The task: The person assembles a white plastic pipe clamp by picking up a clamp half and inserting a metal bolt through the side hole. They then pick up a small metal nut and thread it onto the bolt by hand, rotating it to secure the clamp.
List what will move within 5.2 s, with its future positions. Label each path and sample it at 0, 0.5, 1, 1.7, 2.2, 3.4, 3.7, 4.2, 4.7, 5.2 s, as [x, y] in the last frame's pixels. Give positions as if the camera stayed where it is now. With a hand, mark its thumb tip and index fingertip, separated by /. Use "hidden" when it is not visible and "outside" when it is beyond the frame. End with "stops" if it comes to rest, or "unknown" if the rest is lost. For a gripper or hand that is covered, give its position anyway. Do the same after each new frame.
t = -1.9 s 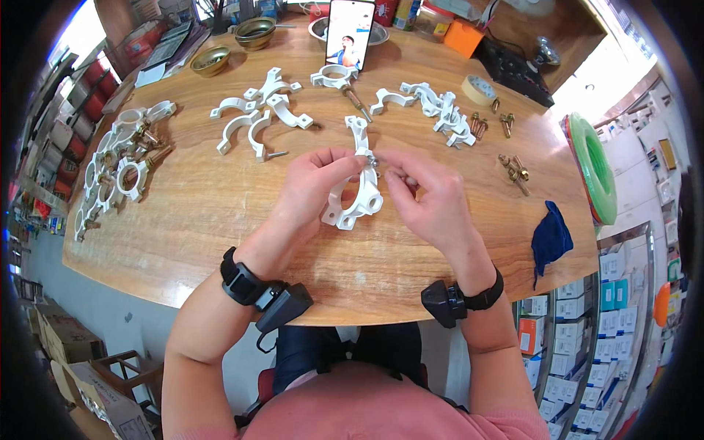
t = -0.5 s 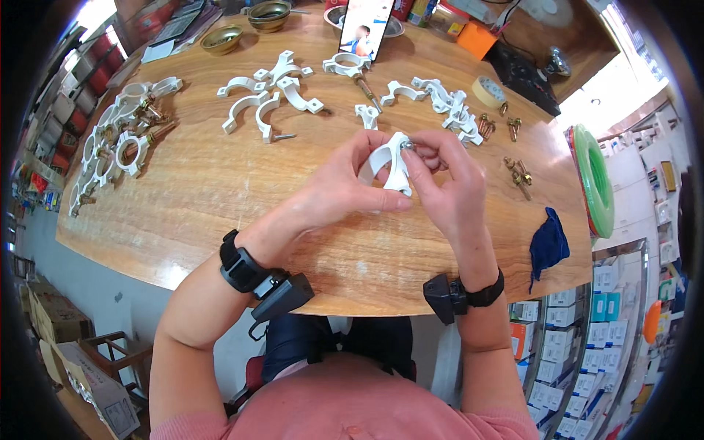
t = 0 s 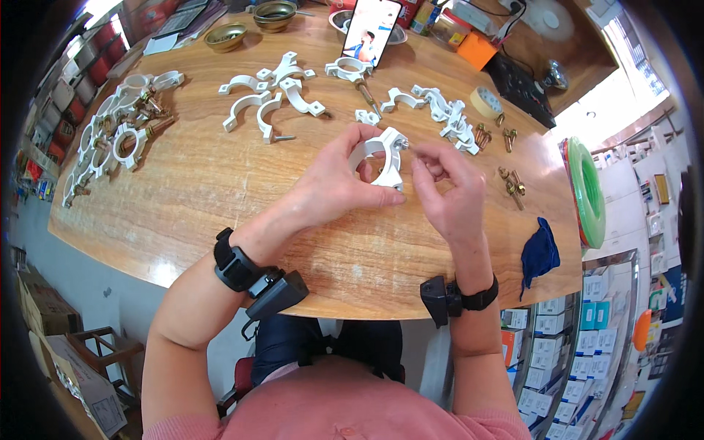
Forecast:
white plastic pipe clamp: [381, 159] [383, 164] [379, 147] [382, 145] [379, 151] [376, 153] [377, 151] [359, 150] [392, 153] [391, 194]
left hand: [402, 200]/[383, 142] [401, 200]/[382, 140] [376, 137]/[373, 120] [404, 176]/[382, 118] [401, 192]/[381, 130] [395, 195]/[378, 127] [402, 193]/[377, 127] [348, 113]/[384, 125] [352, 127]/[375, 131] [380, 166]/[392, 160]
right hand: [420, 164]/[420, 144] [407, 168]/[408, 153] [378, 179]/[386, 166] [379, 187]/[386, 173] [421, 162]/[422, 134] [422, 162]/[415, 144] [421, 161]/[413, 148] [379, 188]/[386, 162] [407, 187]/[406, 161] [425, 170]/[421, 150]

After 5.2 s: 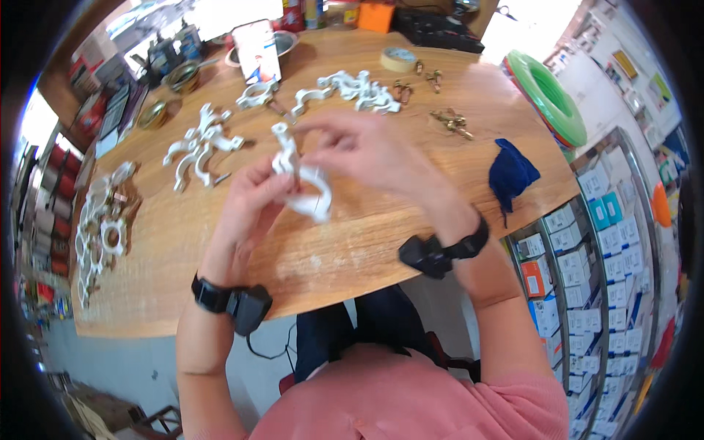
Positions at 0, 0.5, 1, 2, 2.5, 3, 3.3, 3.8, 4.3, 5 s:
white plastic pipe clamp: [303, 185] [224, 145] [248, 155] [264, 149] [282, 150] [258, 173] [251, 171] [243, 165] [237, 162] [246, 170]
small silver bolt: hidden [287, 170] [283, 160] [270, 129] [278, 129] [251, 139] [237, 145] [229, 137] [223, 137] [239, 139]
left hand: [279, 167]/[293, 157] [189, 139]/[204, 126] [215, 146]/[234, 126] [278, 154]/[268, 126] [271, 148]/[270, 122] [234, 145]/[245, 140] [222, 142]/[236, 140] [217, 137]/[231, 133] [210, 137]/[226, 131] [226, 137]/[241, 137]
right hand: [313, 152]/[305, 138] [326, 156]/[328, 151] [276, 169]/[267, 162] [283, 131]/[282, 120] [286, 125]/[284, 117] [285, 432]/[259, 428] [278, 422]/[252, 415] [271, 413]/[249, 402] [290, 409]/[268, 398] [313, 363]/[295, 349]

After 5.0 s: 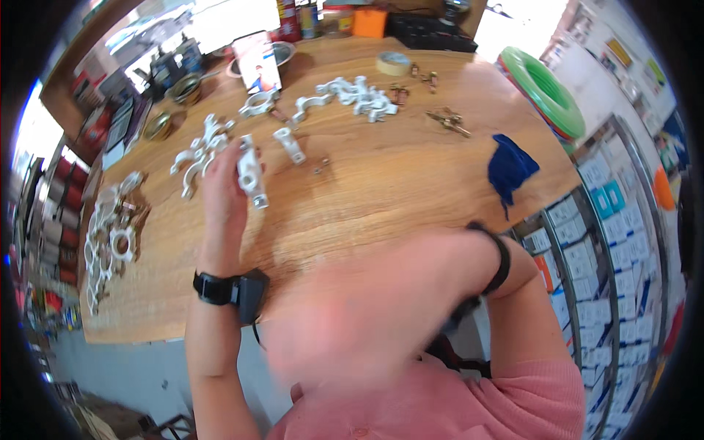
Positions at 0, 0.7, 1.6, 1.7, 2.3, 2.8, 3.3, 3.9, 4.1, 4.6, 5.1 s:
white plastic pipe clamp: [251, 174] [282, 190] [294, 202] [293, 203] [294, 200] [298, 206] [299, 205] [301, 209] [302, 209] [299, 200] [307, 193]
small silver bolt: [243, 145] [285, 161] [302, 172] [302, 171] [303, 169] [305, 177] [307, 176] [310, 177] [312, 178] [307, 168] [310, 166]
small metal nut: [326, 161] [322, 135] [301, 169] [301, 169] [305, 162] [304, 174] [305, 174] [311, 173] [311, 175] [311, 165] [313, 165]
left hand: [231, 143]/[245, 143] [276, 154]/[286, 163] [289, 159]/[301, 171] [289, 159]/[301, 170] [290, 160]/[302, 172] [298, 166]/[307, 179] [296, 165]/[306, 179] [301, 168]/[310, 181] [302, 168]/[311, 182] [293, 165]/[308, 171] [314, 182]/[318, 168]
right hand: [317, 349]/[300, 336] [328, 146]/[327, 143] [309, 174]/[301, 160] [309, 173]/[301, 161] [312, 167]/[304, 157] [312, 173]/[305, 168] [314, 178]/[305, 168] [318, 180]/[310, 168] [317, 183]/[310, 168] [312, 176]/[311, 164] [320, 172]/[319, 161]

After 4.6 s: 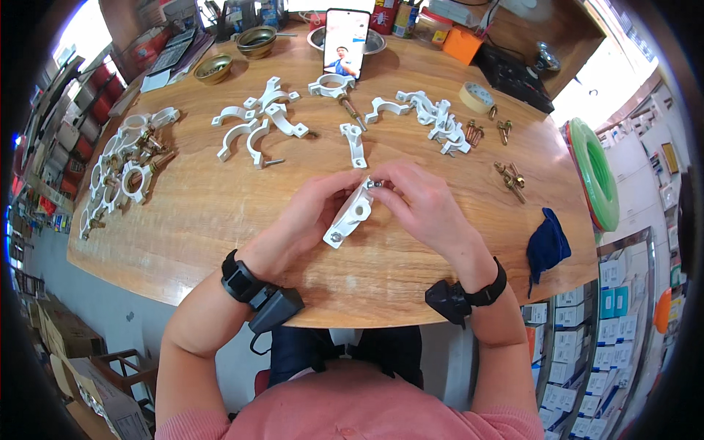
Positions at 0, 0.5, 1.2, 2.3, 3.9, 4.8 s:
left hand: [359, 174]/[371, 186] [378, 205]/[382, 187] [370, 182]/[379, 185] [358, 186]/[367, 197] [353, 177]/[368, 186] [347, 173]/[365, 183]
right hand: [375, 195]/[379, 182] [384, 193]/[387, 182] [386, 189]/[387, 181] [378, 204]/[375, 185] [377, 190]/[373, 171] [382, 192]/[374, 165]

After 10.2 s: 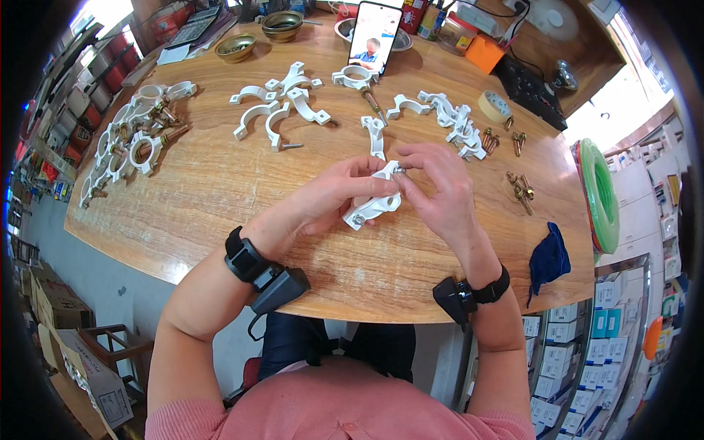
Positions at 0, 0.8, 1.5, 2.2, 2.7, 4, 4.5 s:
white plastic pipe clamp: [374, 198] [377, 178] stops
left hand: [396, 184]/[397, 175] [393, 190]/[377, 156] stops
right hand: [402, 177]/[411, 166] [400, 174]/[404, 174] [401, 168]/[397, 177] [398, 166]/[394, 173] [398, 169]/[396, 171] [400, 168]/[394, 173] [400, 169]/[393, 177]

